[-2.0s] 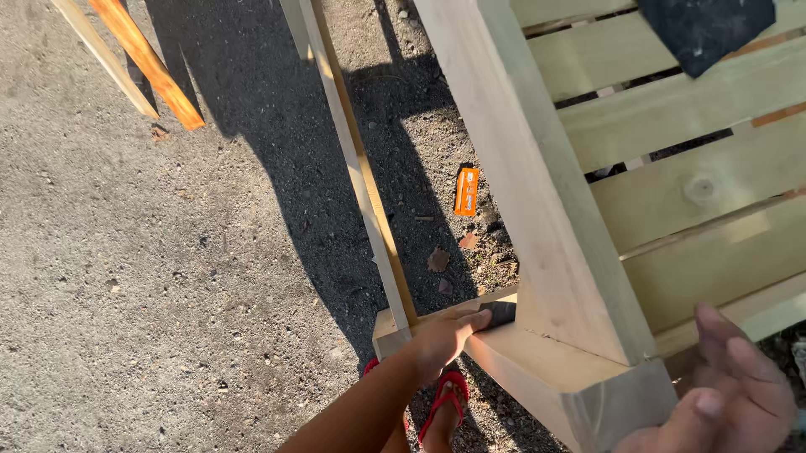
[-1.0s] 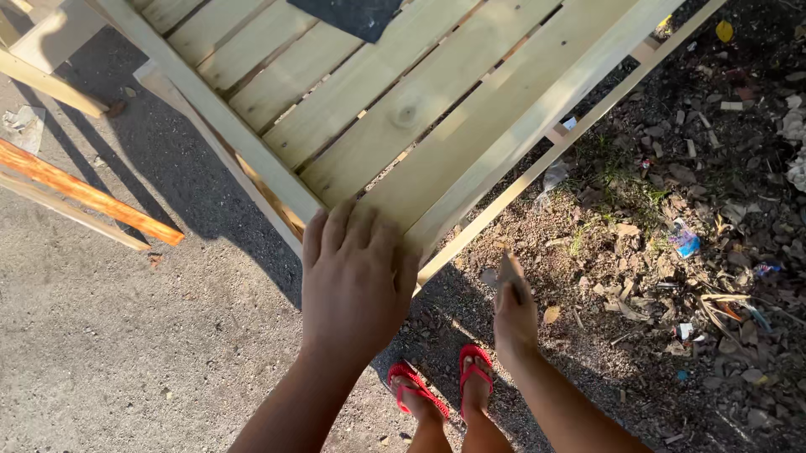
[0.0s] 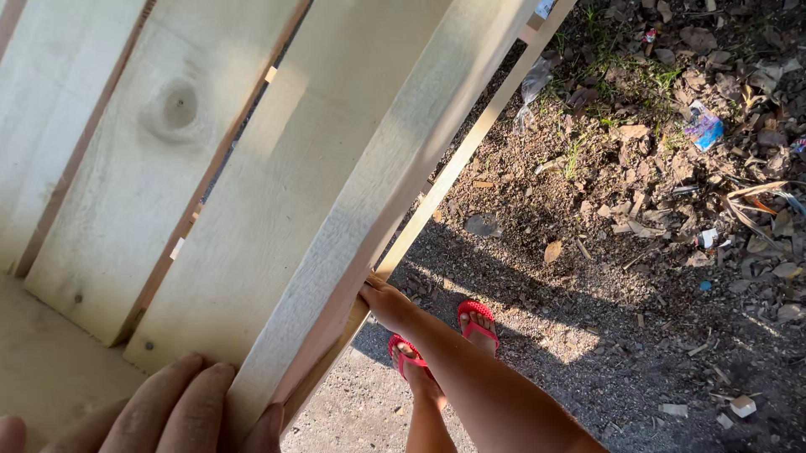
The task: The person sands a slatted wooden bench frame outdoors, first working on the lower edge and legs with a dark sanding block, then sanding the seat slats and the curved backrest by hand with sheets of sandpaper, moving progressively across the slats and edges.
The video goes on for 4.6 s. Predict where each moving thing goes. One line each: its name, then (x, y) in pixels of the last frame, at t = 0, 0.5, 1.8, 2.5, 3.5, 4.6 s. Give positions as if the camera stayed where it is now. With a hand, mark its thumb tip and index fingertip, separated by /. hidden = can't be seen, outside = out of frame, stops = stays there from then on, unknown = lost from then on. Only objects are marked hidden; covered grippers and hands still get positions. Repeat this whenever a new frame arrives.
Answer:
folded sandpaper piece, dark with tan backing: (370, 283) hidden (390, 271) (373, 295) (385, 289) (377, 320)
left hand: (253, 415)/(208, 378) (273, 431)/(222, 389) (288, 371)/(250, 334) (274, 367)/(239, 334) (282, 382)/(250, 334) (286, 387)/(243, 355)
right hand: (352, 275)/(336, 270) (347, 295)/(337, 297) (380, 275)/(372, 269) (361, 289)/(348, 286) (385, 292)/(381, 296) (368, 308)/(348, 300)

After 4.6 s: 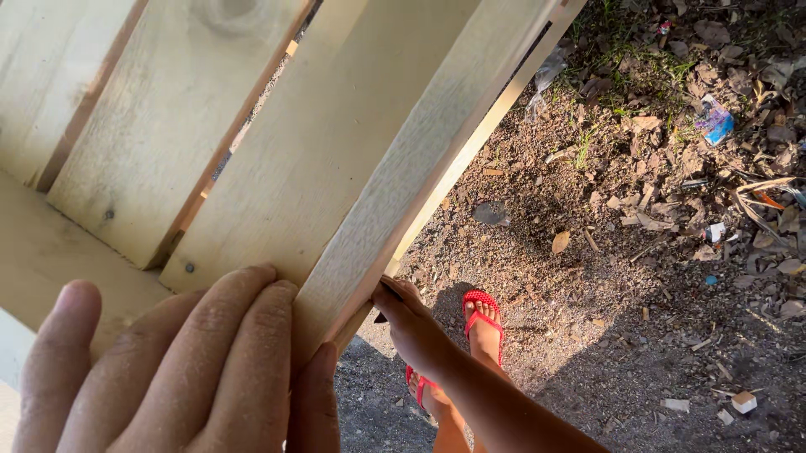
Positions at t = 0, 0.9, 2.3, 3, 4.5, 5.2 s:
folded sandpaper piece, dark with tan backing: (385, 297) (391, 285) (392, 272) (394, 262) (408, 254) (412, 270)
left hand: (315, 333)/(271, 296) (282, 327)/(272, 277) (261, 306)/(269, 283) (266, 309)/(263, 281) (264, 339)/(267, 304) (235, 328)/(250, 289)
right hand: (376, 284)/(355, 277) (398, 272)/(373, 274) (402, 262)/(402, 244) (400, 270)/(416, 248) (399, 245)/(396, 258) (408, 254)/(403, 250)

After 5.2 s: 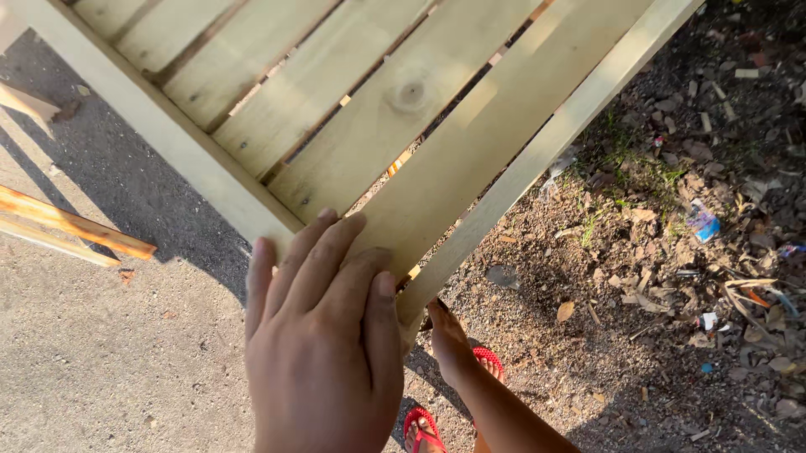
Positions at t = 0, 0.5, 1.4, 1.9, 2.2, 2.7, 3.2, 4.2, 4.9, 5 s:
folded sandpaper piece, dark with tan backing: (435, 312) (442, 289) (336, 230) (361, 248) (392, 250) (386, 211) (279, 203) outside (473, 294) (440, 252)
left hand: (380, 280)/(382, 262) (228, 295)/(245, 253) (286, 325)/(273, 262) (372, 278)/(376, 250) (390, 266)/(412, 266) (386, 261)/(425, 264) (297, 245)/(308, 221) outside (465, 294)/(457, 297) (424, 253)/(413, 256)
right hand: (434, 295)/(427, 295) (426, 326)/(439, 259) (349, 281)/(338, 245) (405, 144)/(372, 131) (360, 219)/(338, 148) (390, 187)/(374, 122) (419, 177)/(421, 111) (462, 124)/(462, 118) (518, 246)/(545, 221) (499, 227)/(534, 210)

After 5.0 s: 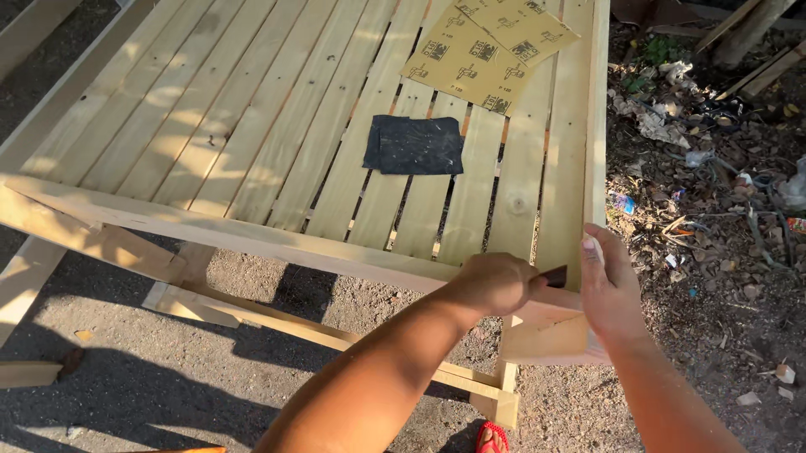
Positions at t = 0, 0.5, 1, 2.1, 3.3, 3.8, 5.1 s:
folded sandpaper piece, dark with tan backing: (549, 277) (262, 225) (581, 293) (409, 259) (513, 179) (538, 100) outside
left hand: (546, 280)/(528, 291) (250, 225)/(244, 233) (575, 297)/(549, 311) (428, 290)/(445, 270) (541, 174)/(531, 154) (569, 127)/(553, 73) outside
right hand: (587, 242)/(587, 228) (576, 240)/(585, 229) (643, 270)/(628, 253) (635, 276)/(624, 259) (704, 186)/(682, 192) (658, 90)/(639, 101) outside

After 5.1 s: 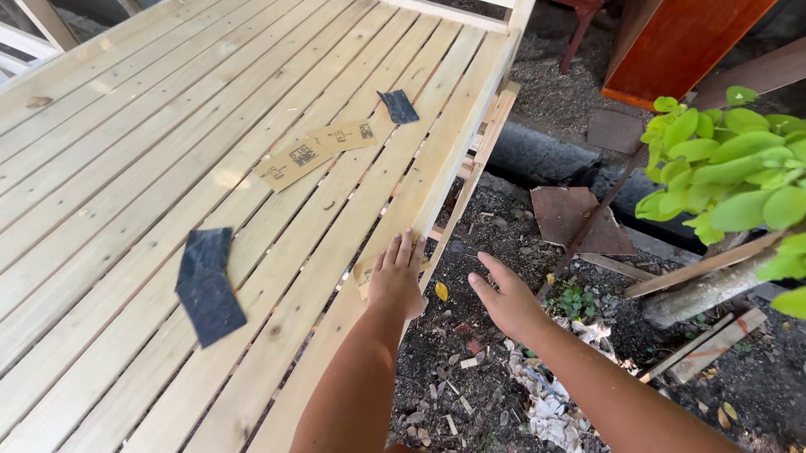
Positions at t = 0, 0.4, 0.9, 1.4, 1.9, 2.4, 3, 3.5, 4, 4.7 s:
folded sandpaper piece, dark with tan backing: (384, 271) (421, 207) (442, 172) (465, 129) (432, 142) (467, 80) (428, 158) (377, 151) (394, 115) (380, 152)
left hand: (420, 298)/(419, 236) (444, 220)/(455, 177) (470, 178)/(477, 150) (492, 127)/(497, 106) (456, 157)/(465, 138) (494, 88)/(499, 76) (447, 169)/(453, 151) (389, 167)/(381, 153) (422, 109)/(421, 99) (406, 150)/(397, 134)
right hand: (472, 278)/(481, 253) (481, 206)/(487, 191) (475, 158)/(480, 151) (503, 106)/(501, 109) (491, 70)/(506, 70) (494, 69)/(504, 71) (410, 123)/(417, 92) (354, 118)/(338, 93) (448, 88)/(443, 75) (445, 69)/(457, 46)

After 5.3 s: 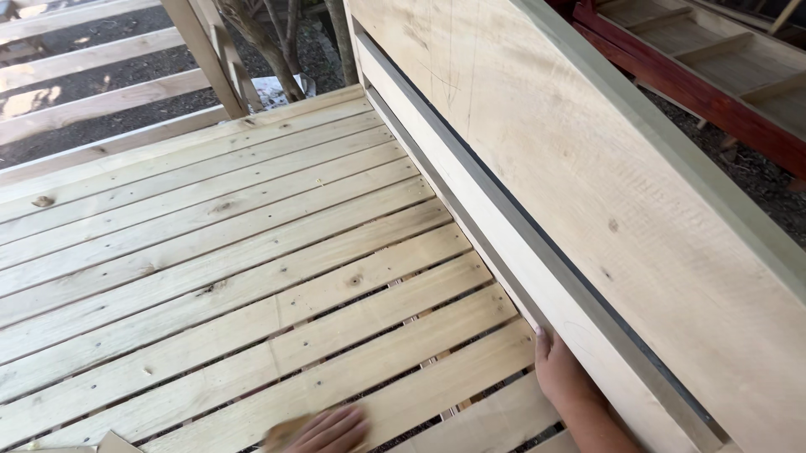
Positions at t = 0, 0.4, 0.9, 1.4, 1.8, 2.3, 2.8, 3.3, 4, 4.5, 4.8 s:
folded sandpaper piece, dark with tan backing: (302, 434) (468, 347) (349, 414) (370, 391) (477, 344) (310, 438) (377, 399) (354, 414) (317, 389) (432, 356) (504, 319)
left hand: (358, 429)/(368, 402) (515, 368)/(526, 346) (397, 438)/(409, 412) (418, 420)/(433, 394) (521, 365)/(532, 344) outside/(378, 429) (420, 407)/(434, 380) (411, 410)/(414, 378) (312, 394)/(315, 396) (330, 342)/(338, 332) (324, 360)/(308, 340)
right hand: (538, 328)/(556, 321) (539, 328)/(553, 320) (533, 329)/(552, 321) (536, 325)/(558, 307) (538, 328)/(559, 314) (535, 328)/(564, 312) (542, 322)/(572, 308) (534, 324)/(564, 324) (508, 339)/(546, 302) (439, 369)/(437, 331) (510, 357)/(503, 330)

